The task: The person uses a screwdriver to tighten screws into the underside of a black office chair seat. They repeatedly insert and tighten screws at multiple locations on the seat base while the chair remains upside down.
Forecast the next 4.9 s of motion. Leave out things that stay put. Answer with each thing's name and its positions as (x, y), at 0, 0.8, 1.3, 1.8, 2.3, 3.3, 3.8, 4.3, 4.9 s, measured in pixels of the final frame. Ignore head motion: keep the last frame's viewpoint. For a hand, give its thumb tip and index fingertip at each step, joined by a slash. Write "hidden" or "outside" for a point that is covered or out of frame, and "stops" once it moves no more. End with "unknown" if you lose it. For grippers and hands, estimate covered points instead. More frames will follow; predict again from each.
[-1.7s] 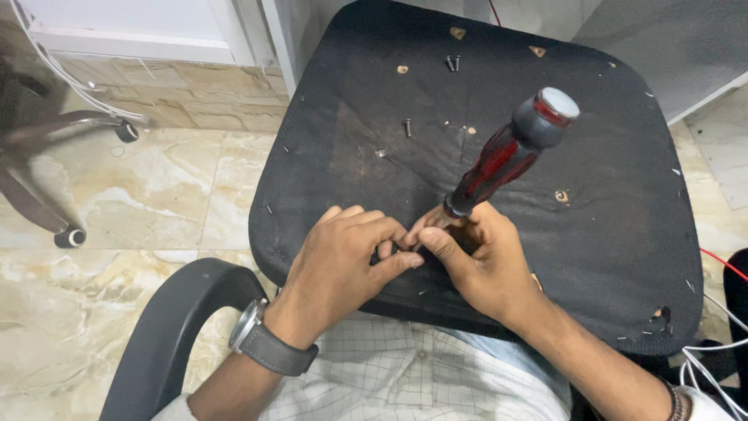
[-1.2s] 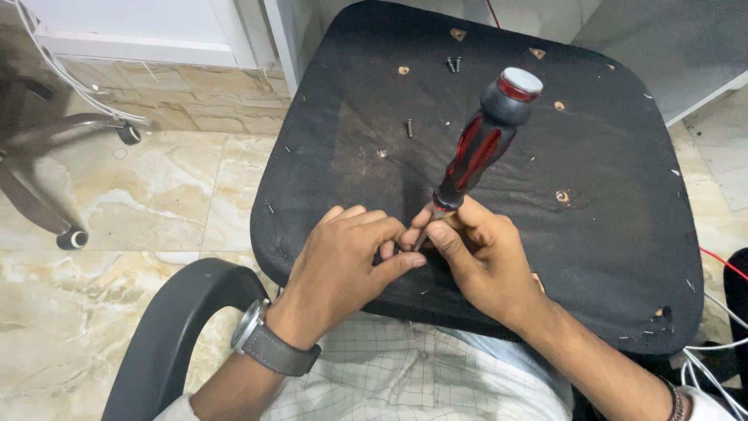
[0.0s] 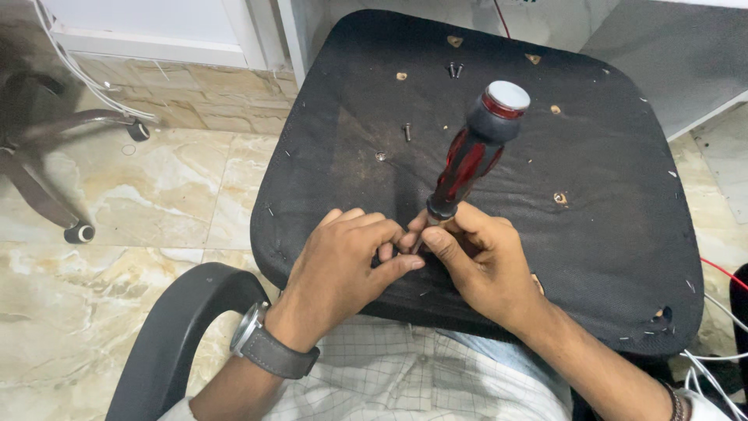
red and black screwdriver: (466, 164) (466, 165) (465, 163) (469, 162) (475, 162) (486, 175) (483, 167) (484, 161) (469, 160)

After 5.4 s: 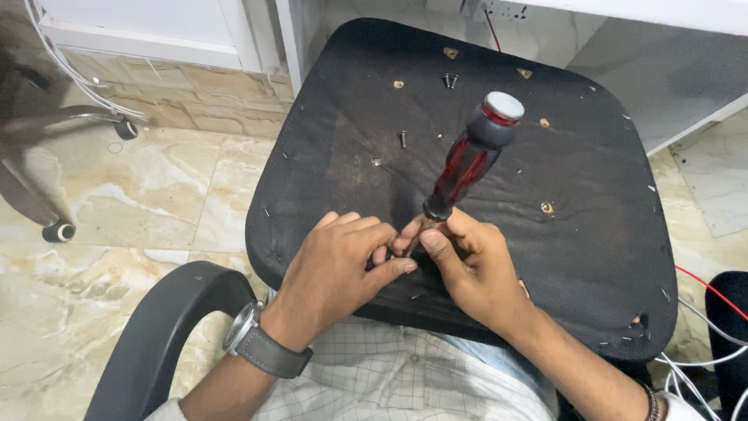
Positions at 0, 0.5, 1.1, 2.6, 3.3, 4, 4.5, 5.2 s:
red and black screwdriver: (463, 170) (487, 176) (470, 173) (472, 173) (468, 175) (456, 167) (467, 182) (462, 171)

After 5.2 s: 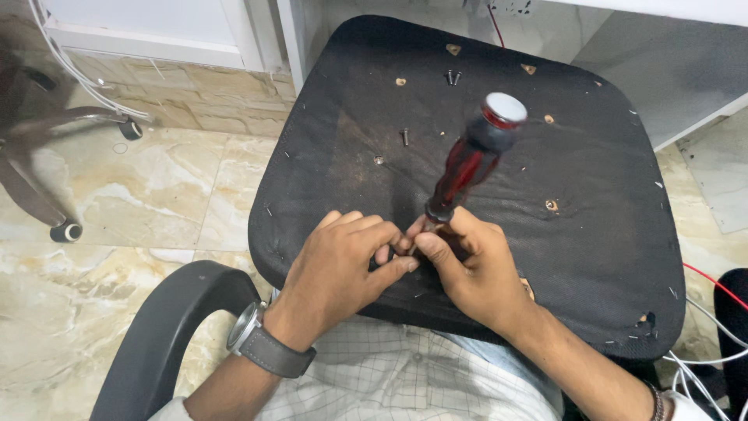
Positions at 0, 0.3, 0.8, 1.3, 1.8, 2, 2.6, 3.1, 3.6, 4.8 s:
red and black screwdriver: (464, 170) (479, 169) (472, 169) (468, 166) (465, 169) (486, 182) (484, 166) (471, 161) (491, 180) (477, 149)
right hand: (419, 237)/(413, 236) (423, 235)/(416, 231) (424, 234)/(412, 229) (424, 233)/(411, 232) (420, 236)/(409, 237) (416, 240)/(414, 237) (424, 233)/(412, 225) (422, 236)/(415, 230) (415, 240)/(414, 237) (431, 217)/(422, 231)

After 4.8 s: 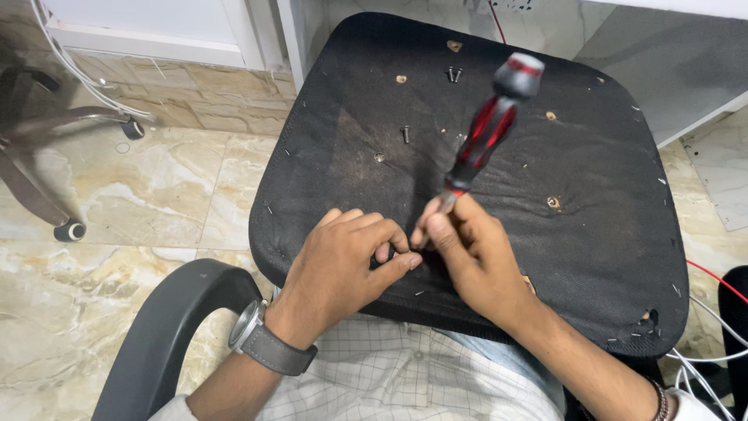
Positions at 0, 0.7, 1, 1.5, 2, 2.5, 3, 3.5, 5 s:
red and black screwdriver: (479, 146) (494, 143) (493, 142) (451, 144) (509, 146) (512, 144) (593, 156) (576, 166) (516, 190)
black screw: (451, 74) (451, 74) (451, 74) (438, 116) (424, 160) (410, 204) (409, 194) stops
left hand: (421, 264)/(400, 258) (431, 186)/(415, 165) (440, 132)/(430, 105) (413, 81)/(404, 44) (413, 129)/(414, 124) (416, 212)/(404, 196) (382, 229)/(360, 161) (371, 231)/(355, 193) (392, 190)/(376, 132)
right hand: (433, 215)/(424, 229) (490, 189)/(478, 212) (486, 194)/(473, 218) (451, 198)/(441, 224) (505, 195)/(487, 213) (514, 187)/(502, 208) (602, 190)/(587, 210) (597, 201)/(598, 220) (545, 226)/(564, 224)

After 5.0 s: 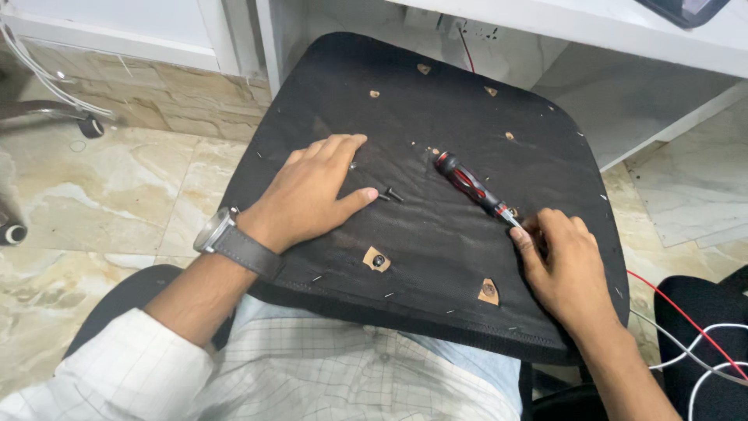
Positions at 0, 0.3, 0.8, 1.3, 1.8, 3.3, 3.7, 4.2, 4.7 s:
red and black screwdriver: (489, 201) (492, 199) (492, 200) (497, 196) (522, 197) (525, 245) (553, 180) (580, 141) (581, 182)
black chair seat: (427, 195) (427, 195) (421, 194) (423, 196) (410, 191) (413, 172) (416, 170) (414, 170) (401, 203)
left hand: (372, 193)/(359, 136) (369, 198)/(334, 136) (353, 183)/(313, 148) (357, 196)/(346, 192) (388, 204)/(353, 173) (294, 92)/(251, 56) (449, 328)/(451, 261) (485, 364)/(489, 281) (336, 207)/(298, 155)
right hand: (514, 236)/(531, 234) (517, 234)/(534, 234) (515, 234)/(532, 235) (530, 227)/(536, 223) (552, 224)/(572, 232) (523, 287)/(540, 305) (567, 202)/(582, 216) (588, 159)/(600, 172) (586, 206)/(600, 218)

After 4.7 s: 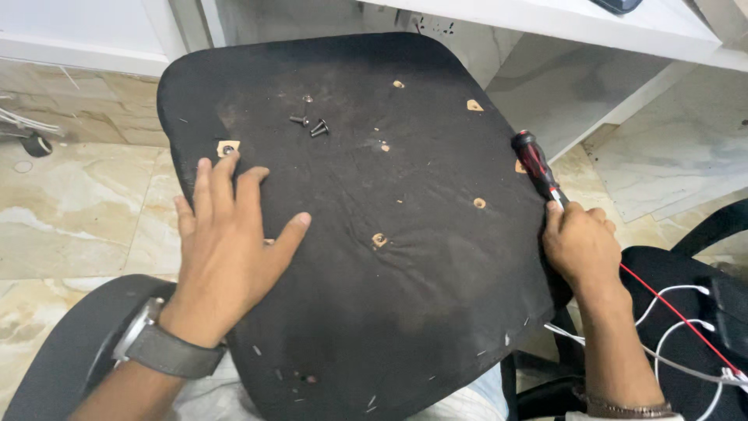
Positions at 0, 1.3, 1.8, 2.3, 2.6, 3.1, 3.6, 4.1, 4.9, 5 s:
red and black screwdriver: (547, 182) (549, 277) (441, 239) (431, 218) (470, 191) (481, 181) (475, 182) (498, 198) (370, 147) (398, 144)
black chair seat: (372, 213) (341, 242) (348, 246) (393, 248) stops
black screw: (299, 120) (299, 120) hidden hidden hidden hidden hidden (342, 269) (348, 290) (355, 295)
left hand: (304, 221)/(261, 170) (268, 149)/(239, 128) (325, 164)/(326, 120) (313, 149)/(324, 143) (319, 147)/(310, 145) (306, 170)/(307, 162) (317, 231)/(320, 226) (330, 280)/(317, 264) (344, 303)/(338, 274) (350, 309)/(341, 285)
right hand: (553, 206)/(567, 216) (552, 317)/(568, 326) (467, 278)/(485, 274) (459, 251)/(478, 274) (491, 228)/(490, 260) (501, 222)/(493, 248) (497, 217)/(487, 245) (439, 243)/(436, 253) (343, 206)/(347, 213) (355, 200)/(354, 204)

